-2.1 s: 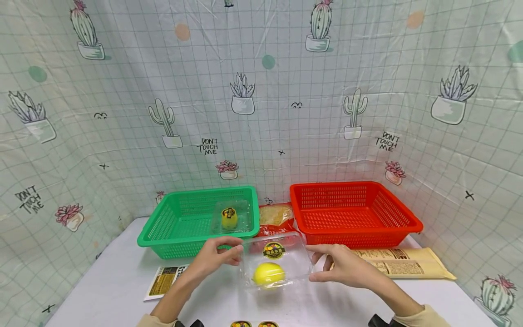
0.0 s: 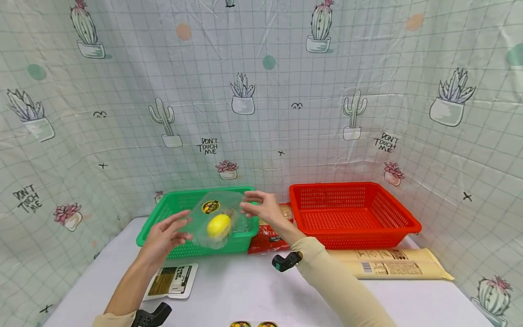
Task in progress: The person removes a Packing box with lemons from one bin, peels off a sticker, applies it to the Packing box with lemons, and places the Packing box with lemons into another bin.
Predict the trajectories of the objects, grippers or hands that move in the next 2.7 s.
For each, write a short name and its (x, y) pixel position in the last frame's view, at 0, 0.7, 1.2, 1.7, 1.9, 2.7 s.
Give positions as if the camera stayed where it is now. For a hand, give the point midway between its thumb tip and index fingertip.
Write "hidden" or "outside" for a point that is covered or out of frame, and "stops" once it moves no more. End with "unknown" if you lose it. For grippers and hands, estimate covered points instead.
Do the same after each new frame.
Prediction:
clear plastic box with lemon and sticker: (217, 218) (201, 211) (192, 212) (191, 216) stops
left hand: (191, 213) (179, 207) (176, 211) (176, 219) (176, 222) (173, 225)
right hand: (245, 198) (220, 203) (212, 212) (208, 222) stops

